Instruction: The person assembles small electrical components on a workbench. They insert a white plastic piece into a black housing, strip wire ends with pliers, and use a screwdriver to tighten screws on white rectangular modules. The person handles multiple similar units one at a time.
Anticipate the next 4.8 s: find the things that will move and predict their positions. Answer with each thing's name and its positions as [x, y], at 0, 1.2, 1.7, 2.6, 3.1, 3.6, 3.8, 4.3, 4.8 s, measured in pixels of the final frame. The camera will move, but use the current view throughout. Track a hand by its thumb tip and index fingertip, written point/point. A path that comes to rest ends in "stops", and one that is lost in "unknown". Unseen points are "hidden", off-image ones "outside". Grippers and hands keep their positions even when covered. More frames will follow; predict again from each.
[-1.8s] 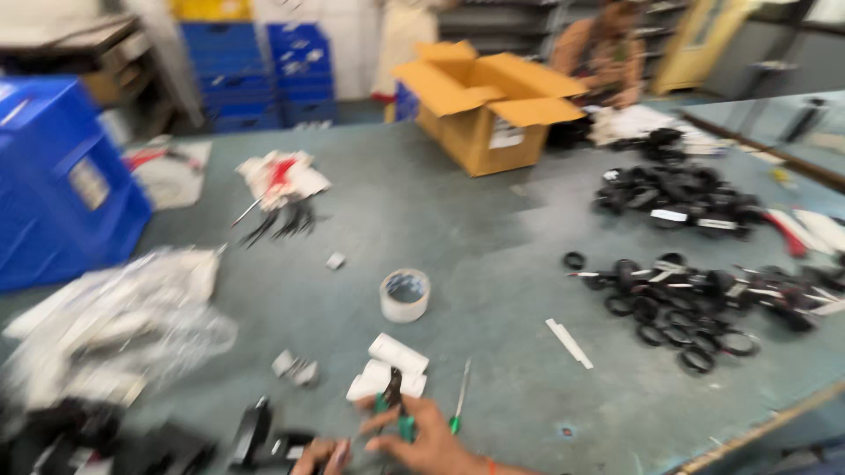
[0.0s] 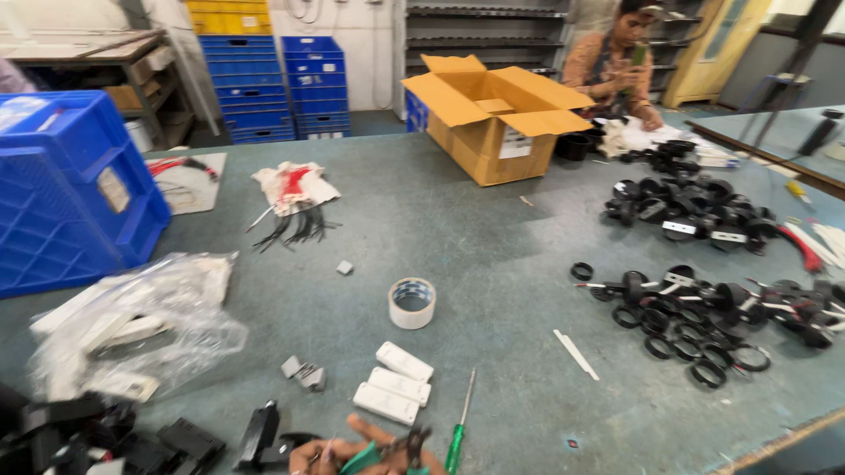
green-handled wire stripper: [393, 451] [392, 422] [387, 427] [392, 429] [387, 428] [390, 427] [390, 427] [392, 423] [394, 430]
left hand: [328, 421]/[331, 420] [350, 446]/[354, 441] stops
right hand: [388, 459]/[360, 432] [417, 440]/[382, 411] [415, 442]/[380, 414] [414, 447]/[376, 422] [390, 444]/[377, 433] [389, 444]/[371, 422] [391, 443]/[376, 424] [413, 439]/[378, 414] [399, 439]/[390, 431]

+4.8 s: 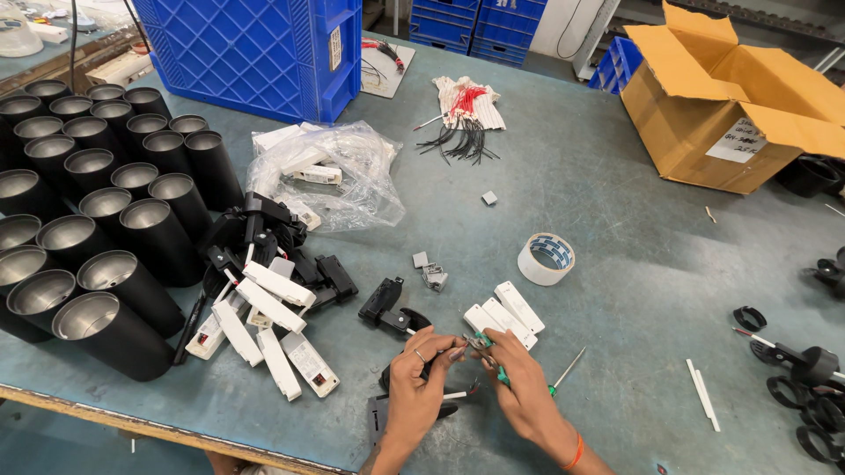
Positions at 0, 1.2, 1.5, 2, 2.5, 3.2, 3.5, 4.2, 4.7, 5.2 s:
green-handled wire stripper: [488, 355] [493, 346] [491, 349] [492, 352] [527, 320] [518, 315] [550, 313] [514, 335] [522, 329] [516, 326]
black housing with white cable: [392, 309] [392, 309] [392, 309] [392, 309] [392, 309] [392, 309] [391, 301] [424, 324] [423, 323] [417, 318]
black housing with white cable: [392, 375] [388, 378] [389, 377] [388, 375] [387, 377] [346, 317] stops
left hand: [456, 348]/[460, 343] [456, 348]/[456, 347] [454, 351]/[454, 346] [455, 351]/[454, 346] [448, 336]/[448, 329] [416, 336]/[441, 316] [407, 352]/[436, 336] [467, 343]/[469, 338] [476, 358]/[473, 344] [462, 336]/[464, 329]
right hand: [491, 364]/[483, 354] [519, 367]/[498, 323] [519, 367]/[499, 324] [508, 360]/[504, 337] [513, 333]/[499, 337] [508, 327]/[504, 351] [529, 323]/[512, 312] [491, 349]/[487, 331] [490, 349]/[486, 347] [492, 340]/[485, 331]

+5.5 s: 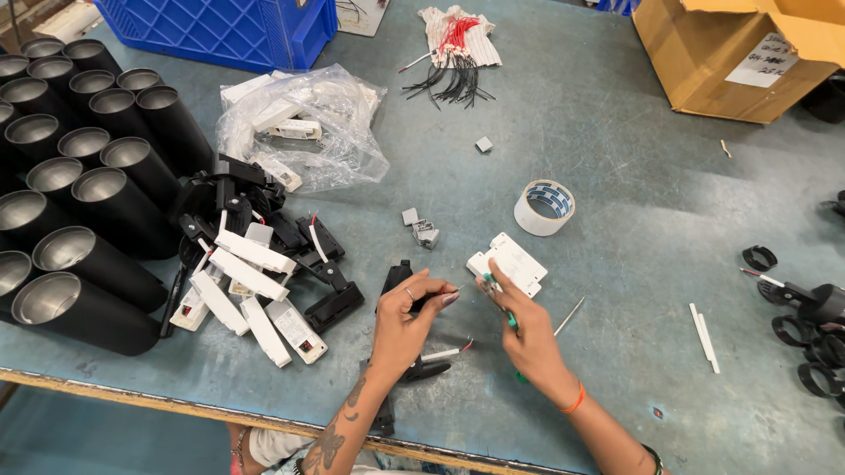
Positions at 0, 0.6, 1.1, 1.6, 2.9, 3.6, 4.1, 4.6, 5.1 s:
green-handled wire stripper: [499, 294] [492, 297] [487, 298] [488, 299] [488, 299] [489, 301] [511, 309] [540, 273] [530, 293]
black housing with white cable: [400, 285] [400, 285] [400, 286] [401, 288] [397, 288] [399, 289] [398, 291] [415, 296] [419, 300]
left hand: [446, 294]/[447, 290] [450, 298]/[452, 296] [454, 301]/[457, 298] [451, 299]/[455, 294] [454, 303]/[455, 292] [454, 305]/[455, 292] [452, 302]/[455, 287] [467, 345]/[461, 337] [464, 346]/[465, 337]
right hand: [510, 322]/[484, 282] [512, 325]/[486, 276] [510, 326]/[484, 287] [504, 321]/[494, 298] [510, 313]/[497, 282] [506, 316]/[504, 294] [505, 308]/[515, 303] [523, 281]/[504, 295] [511, 303]/[507, 295]

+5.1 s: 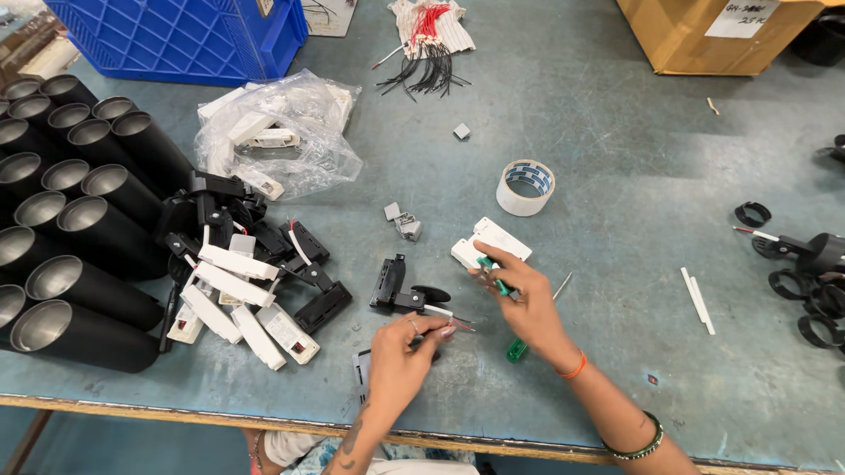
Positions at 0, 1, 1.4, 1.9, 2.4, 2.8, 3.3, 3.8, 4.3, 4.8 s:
green-handled wire stripper: [492, 273] [566, 229] stops
green-handled screwdriver: [528, 335] [528, 335] [528, 335] [528, 335] [528, 335] [540, 314] [582, 288] stops
white rectangular module: [503, 239] [476, 249] [498, 240] [483, 236] [512, 255] [512, 255] [508, 252] [601, 291] [507, 318] [499, 319]
white rectangular module: [483, 249] [463, 263] [487, 255] [474, 252] [504, 271] [504, 271] [501, 268] [574, 286] [502, 340] [497, 341]
white rectangular module: [467, 256] [457, 270] [477, 266] [471, 265] [504, 292] [504, 292] [501, 287] [548, 290] [506, 364] [502, 364]
black housing with white cable: [368, 371] [320, 389] [323, 386] [322, 390] [319, 385] [328, 375] [325, 380] [323, 383] [317, 383] [322, 377]
left hand: [446, 331]/[447, 323] [432, 345]/[430, 337] [418, 337]/[417, 327] [422, 339]/[421, 329] [420, 338]/[421, 329] [423, 336]/[422, 325] [425, 336]/[423, 325] [421, 338]/[421, 327] [421, 336]/[419, 329] [431, 347]/[431, 342]
right hand: [489, 285]/[484, 278] [446, 251]/[441, 235] [399, 259]/[397, 240] [473, 275]/[484, 204] [514, 315]/[530, 249] [531, 350]/[530, 334] [498, 300]/[496, 226] [616, 292]/[549, 237] [504, 383]/[493, 295] [500, 385]/[503, 285]

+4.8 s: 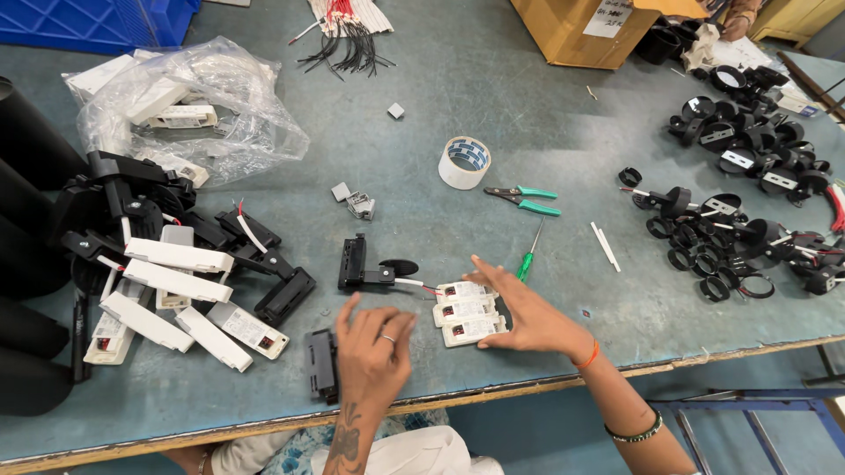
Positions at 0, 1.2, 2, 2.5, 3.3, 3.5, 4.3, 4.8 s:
green-handled screwdriver: [529, 252] [529, 252] [552, 283] [521, 296] [554, 270] [538, 244] [514, 230] [532, 297]
white rectangular module: [463, 290] [464, 287] [464, 287] [464, 287] [462, 278] [461, 277] [473, 258] [470, 299]
white rectangular module: [463, 311] [465, 307] [465, 307] [465, 307] [482, 283] [481, 282] [481, 282] [474, 319]
white rectangular module: [471, 331] [475, 326] [475, 326] [475, 326] [496, 290] [496, 286] [496, 286] [494, 328]
black housing with white cable: [325, 365] [347, 353] [349, 341] [353, 333] [347, 335] stops
left hand: [410, 324]/[410, 319] [427, 332]/[426, 322] [432, 339]/[439, 326] [438, 334]/[440, 326] [437, 332]/[434, 324] stops
right hand: [477, 350]/[472, 255] [511, 305]/[496, 285] [588, 267]/[565, 271] [505, 295]/[512, 294] [466, 257]/[501, 246] [510, 252]/[502, 227] [481, 266]/[466, 243] [499, 355]/[463, 289]

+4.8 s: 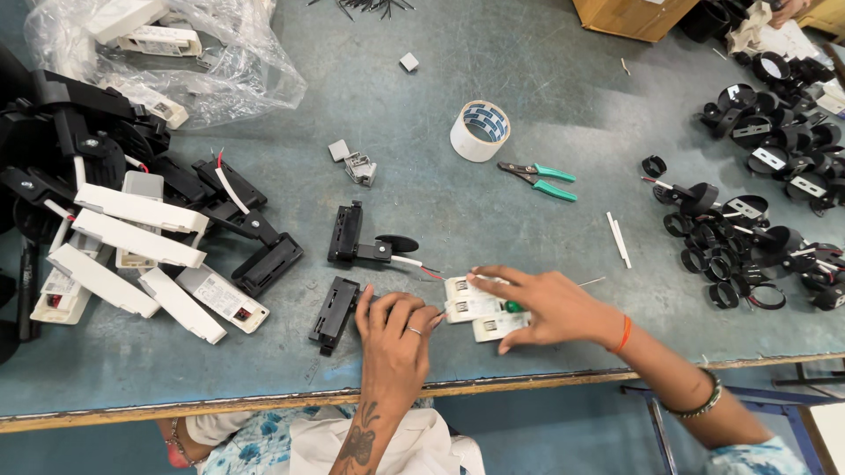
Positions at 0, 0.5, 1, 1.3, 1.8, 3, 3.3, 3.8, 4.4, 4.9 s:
green-handled screwdriver: [544, 296] [485, 353] [501, 352] [577, 327] [594, 322] [562, 314] [561, 313] [554, 313] [539, 316] [578, 336]
white rectangular module: [502, 326] [507, 328] [483, 330] [508, 325] stops
black housing with white cable: [338, 313] [342, 314] [361, 317] [375, 319] [391, 325] stops
left hand: [434, 323]/[434, 313] [429, 328]/[431, 321] [446, 339]/[449, 333] [461, 343]/[467, 331] [477, 337]/[482, 324] [472, 336]/[482, 319] [473, 336]/[482, 318] [476, 331]/[482, 318] [480, 330]/[480, 318] [474, 337]/[483, 324]
right hand: [500, 352]/[469, 276] [453, 334]/[452, 329] [470, 337]/[471, 332] [579, 338]/[559, 326] [675, 302]/[627, 341] [612, 285]/[599, 330] [609, 284]/[596, 328] [597, 285]/[586, 329] [569, 296]/[564, 336] [534, 320]/[541, 323]

